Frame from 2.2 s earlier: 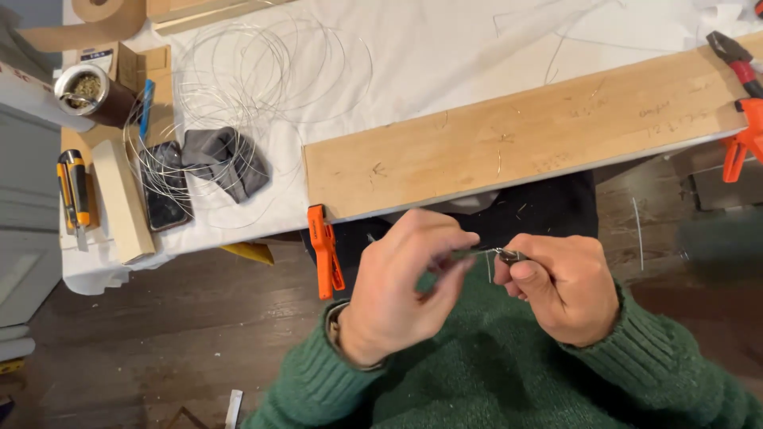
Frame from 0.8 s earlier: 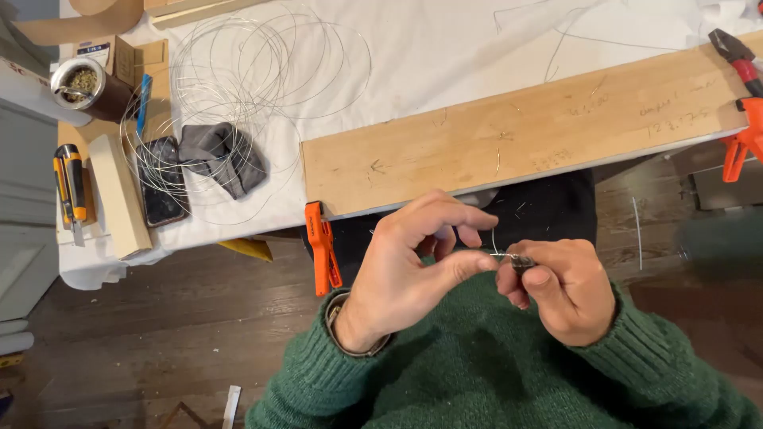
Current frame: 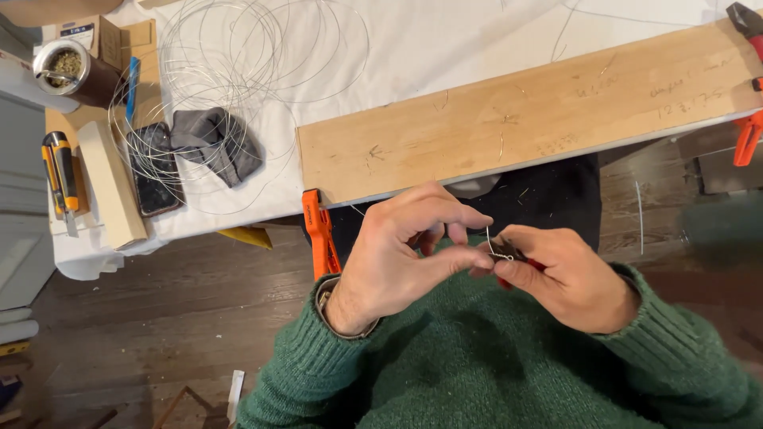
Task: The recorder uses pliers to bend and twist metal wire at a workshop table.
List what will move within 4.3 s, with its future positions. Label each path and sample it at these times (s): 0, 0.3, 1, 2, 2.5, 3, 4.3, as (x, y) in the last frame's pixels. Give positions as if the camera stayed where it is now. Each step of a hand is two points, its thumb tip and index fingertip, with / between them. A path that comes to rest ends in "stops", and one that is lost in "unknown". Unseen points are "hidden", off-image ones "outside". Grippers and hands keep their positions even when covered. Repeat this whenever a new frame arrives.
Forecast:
small red-handled pliers: (517, 256) (514, 265) (510, 266) (512, 268) (520, 217) (532, 189) (567, 80)
length of thin silver wire: (435, 242) (436, 246) (430, 252) (423, 246) (426, 231) (427, 174) outside
left hand: (484, 262)/(482, 222) (485, 271)/(488, 230) (477, 268)/(486, 232) (483, 266)/(495, 236) (490, 254)/(492, 237) (467, 176)/(476, 163) outside
right hand: (498, 268)/(485, 268) (489, 277)/(485, 264) (491, 283)/(477, 252) (505, 278)/(505, 255) (519, 229)/(499, 242) (509, 189)/(519, 185) (553, 76)/(563, 81)

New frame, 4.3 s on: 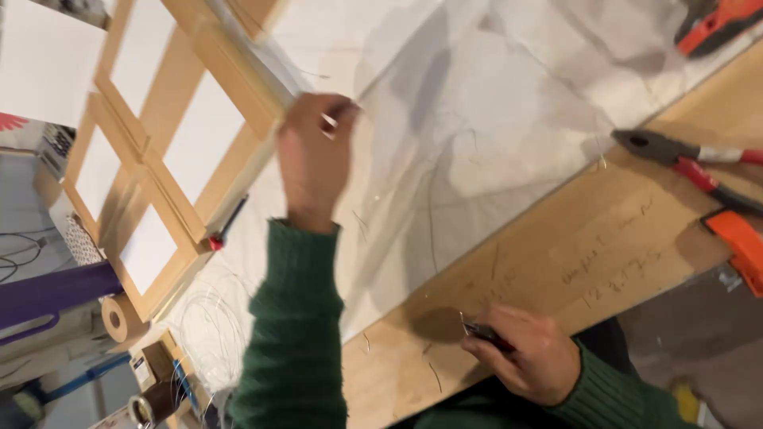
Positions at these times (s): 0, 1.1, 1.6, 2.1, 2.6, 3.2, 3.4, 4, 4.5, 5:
small red-handled pliers: (489, 336) (502, 392) outside outside outside outside outside outside outside outside
length of silver wire with bent ends: (423, 179) outside outside outside outside outside outside outside outside outside
left hand: (348, 112)/(345, 106) outside outside outside outside outside outside outside outside outside
right hand: (470, 345)/(485, 337) (501, 402)/(484, 393) outside outside outside outside outside outside outside outside

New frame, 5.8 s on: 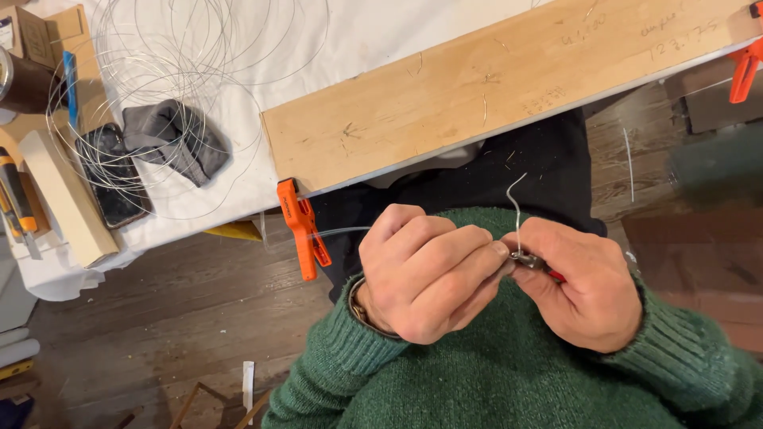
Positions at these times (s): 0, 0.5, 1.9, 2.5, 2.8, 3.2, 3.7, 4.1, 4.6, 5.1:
small red-handled pliers: (539, 266) (525, 253) (555, 227) (560, 227) (550, 247) (541, 238) (529, 231) (539, 219) (520, 220) (644, 107)
length of silver wire with bent ends: (399, 232) (403, 232) (452, 195) (456, 226) (457, 241) (446, 233) (434, 227) (432, 212) (417, 194) (523, 71)
left hand: (497, 260)/(496, 243) (491, 249)/(489, 234) (410, 194)/(414, 190) (380, 252)/(368, 211) (488, 275)/(527, 232) (482, 265)/(510, 211) (482, 245)/(491, 215) (462, 245)/(435, 230) (475, 228)/(474, 192) (435, 306)/(437, 291)
right hand: (509, 263)/(508, 242) (507, 246)/(510, 233) (518, 219)/(526, 216) (521, 220)/(536, 223) (521, 241)/(535, 232) (508, 236)/(529, 225) (495, 233)/(509, 226) (506, 218)/(517, 228) (497, 219)/(508, 222) (616, 99)/(606, 132)

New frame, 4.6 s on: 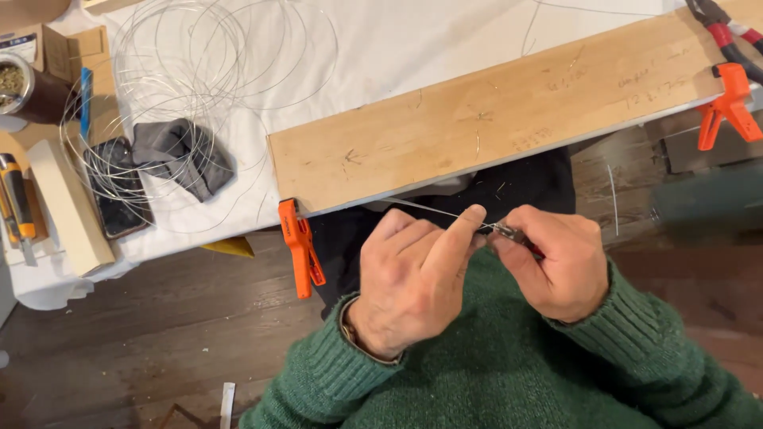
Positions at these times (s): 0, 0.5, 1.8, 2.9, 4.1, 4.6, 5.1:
small red-handled pliers: (517, 237) (630, 140) (524, 247) (517, 242) (498, 232) (500, 241) (493, 245)
length of silver wire with bent ends: (423, 207) (523, 102) (420, 233) (431, 232) (416, 239) (410, 249) (392, 258)
left hand: (477, 241)/(478, 207) (434, 316)/(437, 301) (492, 250)/(497, 237) (494, 241)/(484, 237) (464, 233)/(458, 222) (452, 247)/(461, 239) (452, 250)/(452, 237)
right hand: (496, 235)/(506, 239) (605, 132)/(596, 161) (502, 259)/(496, 253) (495, 250)/(484, 244) (494, 240)/(488, 245) (484, 250)/(496, 235) (489, 253)/(485, 249)

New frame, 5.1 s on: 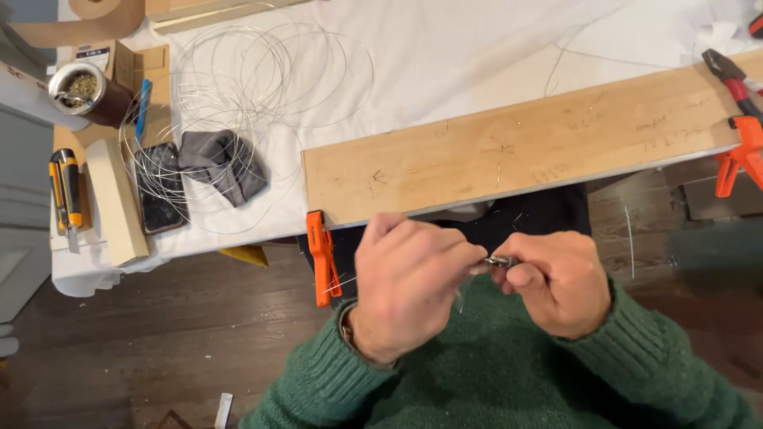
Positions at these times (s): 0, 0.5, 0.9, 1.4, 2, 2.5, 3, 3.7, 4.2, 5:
small red-handled pliers: (507, 262) (505, 266) (509, 267) (509, 269) (505, 263) (504, 260) (504, 257) (501, 274) (506, 284) (495, 297)
length of silver wire with bent ends: (411, 266) (392, 256) (418, 267) (407, 270) (394, 264) (403, 264) (397, 261) (418, 266) (418, 267) (412, 276)
left hand: (470, 261)/(471, 248) (477, 268)/(466, 251) (477, 264)/(479, 250) (473, 266)/(471, 249) (464, 252)/(471, 233) (472, 264)/(468, 241) (461, 247)/(464, 230) (472, 274)/(480, 221) (470, 272)/(484, 227) (475, 295)/(494, 257)
right hand: (503, 267)/(498, 267) (536, 255)/(471, 281) (509, 267)/(506, 279) (512, 270)/(503, 288) (515, 263)/(497, 288) (509, 261)/(499, 276) (524, 251)/(490, 282) (512, 277)/(497, 295) (485, 289)/(475, 281) (489, 305)/(484, 277)

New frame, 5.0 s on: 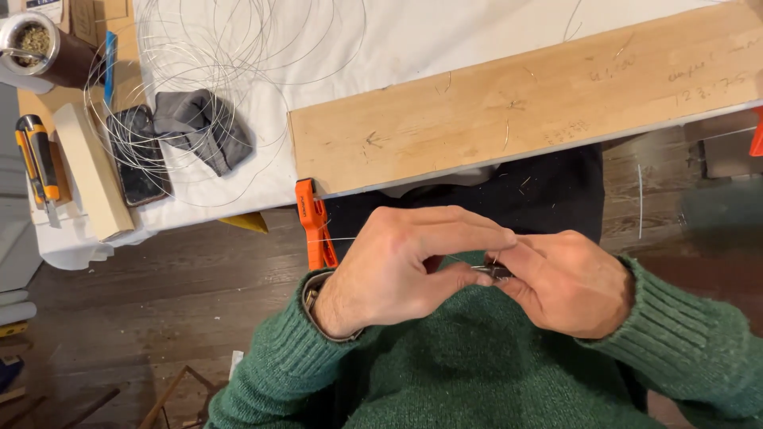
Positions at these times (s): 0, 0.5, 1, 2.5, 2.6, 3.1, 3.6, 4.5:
small red-handled pliers: (502, 273) (516, 222) (608, 226) (510, 237) (508, 236) (517, 233) (615, 209) (545, 246)
length of silver wire with bent ends: (411, 253) (414, 252) (402, 251) (408, 224) (413, 227) (410, 228) (490, 184) (333, 174)
left hand: (481, 275)/(504, 235) (487, 275)/(495, 255) (464, 247)/(460, 234) (470, 221)/(468, 208) (460, 220)/(458, 208) (476, 221)/(471, 207) (365, 182)/(371, 181) (315, 167)/(319, 172)
right hand: (495, 281)/(490, 252) (501, 238)/(494, 237) (593, 218)/(589, 217) (491, 244)/(495, 252) (491, 241)/(496, 251) (499, 235)/(501, 253) (597, 218)/(582, 237) (544, 252)/(526, 260)

